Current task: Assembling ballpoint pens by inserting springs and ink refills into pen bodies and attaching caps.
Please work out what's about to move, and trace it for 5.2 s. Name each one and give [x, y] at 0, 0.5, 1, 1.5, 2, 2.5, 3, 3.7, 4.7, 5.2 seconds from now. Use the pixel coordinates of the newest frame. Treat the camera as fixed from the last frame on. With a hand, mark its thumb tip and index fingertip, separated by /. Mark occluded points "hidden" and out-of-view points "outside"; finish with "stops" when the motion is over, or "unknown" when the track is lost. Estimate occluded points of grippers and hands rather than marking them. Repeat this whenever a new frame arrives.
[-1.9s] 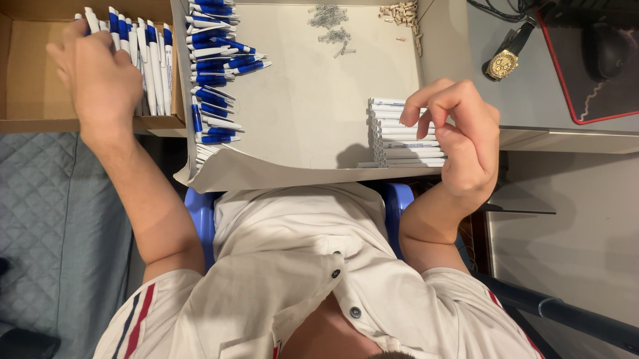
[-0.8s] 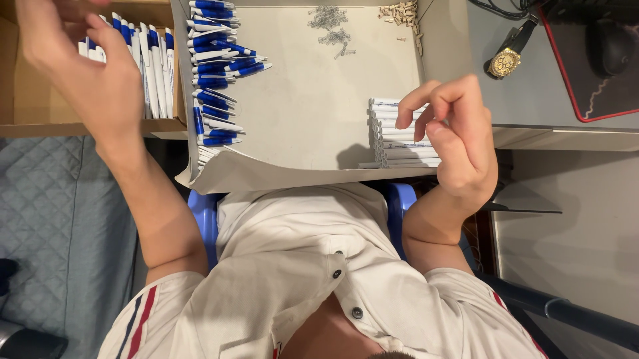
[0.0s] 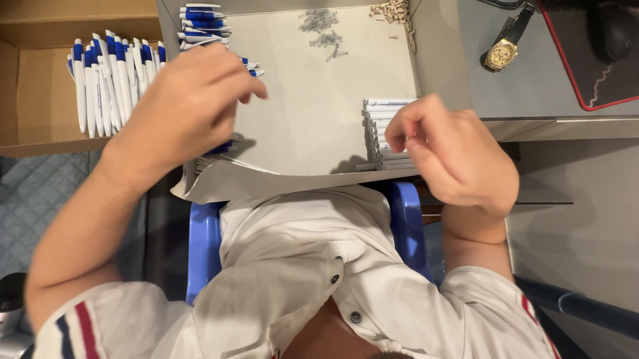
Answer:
thin white ink refill: hidden [257, 169] hidden hidden hidden [289, 154] [318, 128] [356, 102] [352, 101] [351, 102]
left hand: [220, 88]/[257, 93] [266, 127]/[289, 133] [276, 171]/[274, 161] [262, 167]/[269, 173] [261, 163]/[264, 174] [269, 153]/[285, 161] [315, 118]/[312, 124] [333, 89]/[335, 88] [258, 55]/[251, 39] [241, 55]/[243, 58]
right hand: [417, 140]/[418, 134] [396, 108]/[395, 103] [397, 100]/[397, 90] [394, 97]/[381, 103] [387, 106]/[381, 110] [393, 104]/[385, 100] [395, 103]/[386, 104] [380, 109]/[382, 102] [375, 117]/[375, 118] [377, 117]/[376, 119]

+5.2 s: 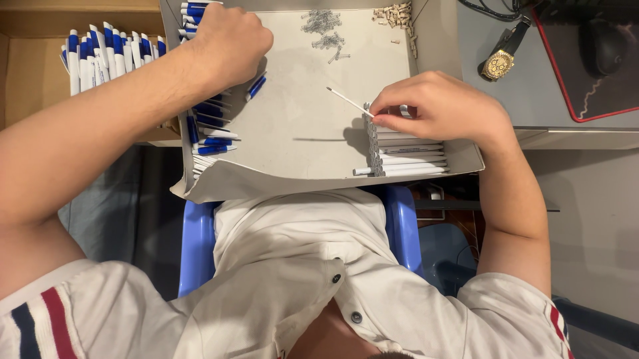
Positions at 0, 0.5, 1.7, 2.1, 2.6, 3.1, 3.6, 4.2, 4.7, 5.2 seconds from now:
thin white ink refill: [353, 104] [353, 105] [352, 106] [352, 104] [354, 88] [345, 110] [347, 151] [349, 162] [349, 168] [351, 169]
small metal spring: hidden hidden hidden hidden hidden [316, 106] [309, 153] [309, 163] hidden hidden
left hand: [242, 51]/[243, 55] [253, 53]/[243, 52] [343, 53]/[339, 48] [342, 40]/[344, 38] [316, 60]/[323, 62] [310, 101]/[297, 102] [302, 151]/[292, 149] [304, 164]/[294, 158] [318, 165]/[307, 166] [329, 190]/[340, 181]
right hand: [379, 120]/[378, 122] [379, 119]/[377, 121] [380, 119]/[380, 122] [381, 118]/[380, 122] [389, 106]/[388, 112] [390, 118]/[388, 121] [395, 151]/[392, 155] [399, 156]/[398, 163] [387, 162]/[388, 168] [366, 161]/[361, 156]

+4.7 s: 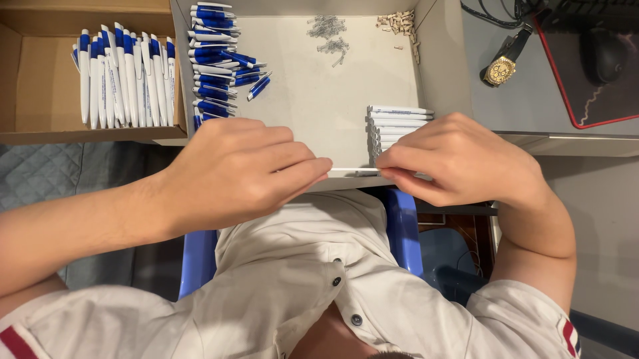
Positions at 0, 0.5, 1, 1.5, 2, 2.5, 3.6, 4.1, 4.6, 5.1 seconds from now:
thin white ink refill: [353, 170] [355, 171] [311, 162] [297, 163] [305, 161] [305, 162] [309, 156] [321, 155] [319, 154] hidden
small metal spring: hidden hidden hidden [319, 162] [325, 160] [325, 161] [328, 154] [339, 154] [335, 153] hidden
white pen barrel: [399, 109] [399, 109] [399, 109] [399, 109] [394, 105] [394, 104] [397, 147] [386, 158] [381, 160] [357, 157]
left hand: [323, 165]/[313, 167] [334, 190]/[346, 181] [312, 172]/[340, 170] [314, 159]/[307, 157] [312, 156]/[299, 151] [314, 158]/[296, 152] [317, 151]/[297, 155] [325, 149]/[303, 153] [320, 147]/[290, 154] [315, 132]/[311, 148]
right hand: [391, 164]/[391, 170] [370, 163]/[365, 158] [369, 129]/[367, 117] [387, 101]/[386, 97] [388, 106]/[386, 103] [388, 107]/[389, 105] [387, 138]/[344, 127] [359, 157]/[341, 145] [358, 155]/[337, 145] [348, 162]/[357, 151]

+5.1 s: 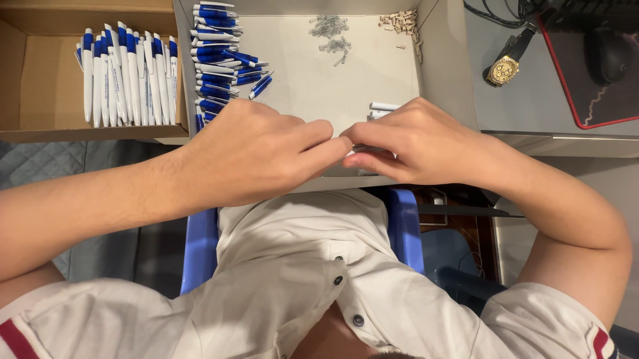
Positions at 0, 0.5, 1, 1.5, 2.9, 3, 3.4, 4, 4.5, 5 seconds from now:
white pen barrel: [357, 153] [350, 147] [348, 143] [333, 140] [312, 135] [312, 135] [325, 124] [326, 128] stops
small beige click piece: hidden hidden hidden hidden hidden hidden [351, 50] [333, 118] [327, 125] hidden
left hand: [316, 130]/[312, 146] [330, 140]/[301, 150] [324, 128]/[304, 142] [300, 114]/[299, 132] [284, 107]/[303, 118] [286, 107]/[304, 117] [325, 118]/[311, 117] [324, 130]/[314, 122] [326, 132]/[307, 123] [325, 130]/[304, 125]
right hand: [349, 160]/[358, 149] [345, 157]/[365, 146] [346, 151]/[362, 140] [391, 24]/[401, 27] [398, 25]/[402, 23] [394, 21]/[401, 15] [374, 53]/[373, 53] [342, 117]/[335, 117] [336, 125]/[331, 126] [334, 124]/[332, 126]

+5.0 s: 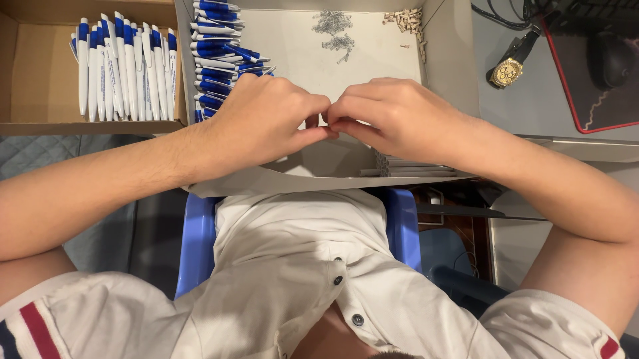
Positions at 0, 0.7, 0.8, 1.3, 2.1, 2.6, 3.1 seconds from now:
blue pen cap with white clip: hidden hidden hidden hidden [268, 77] [270, 83] [283, 90]
left hand: [329, 130]/[308, 124] [332, 129]/[303, 120] [327, 127]/[298, 117] [249, 99]/[253, 96] [263, 87]/[254, 68] [248, 79]/[251, 80] [276, 95]/[264, 85]
right hand: [340, 123]/[337, 126] [331, 116]/[342, 116] [347, 102]/[339, 114] [360, 102]/[345, 114] [357, 101]/[346, 114] [346, 99]/[344, 112] [354, 111]/[335, 108]

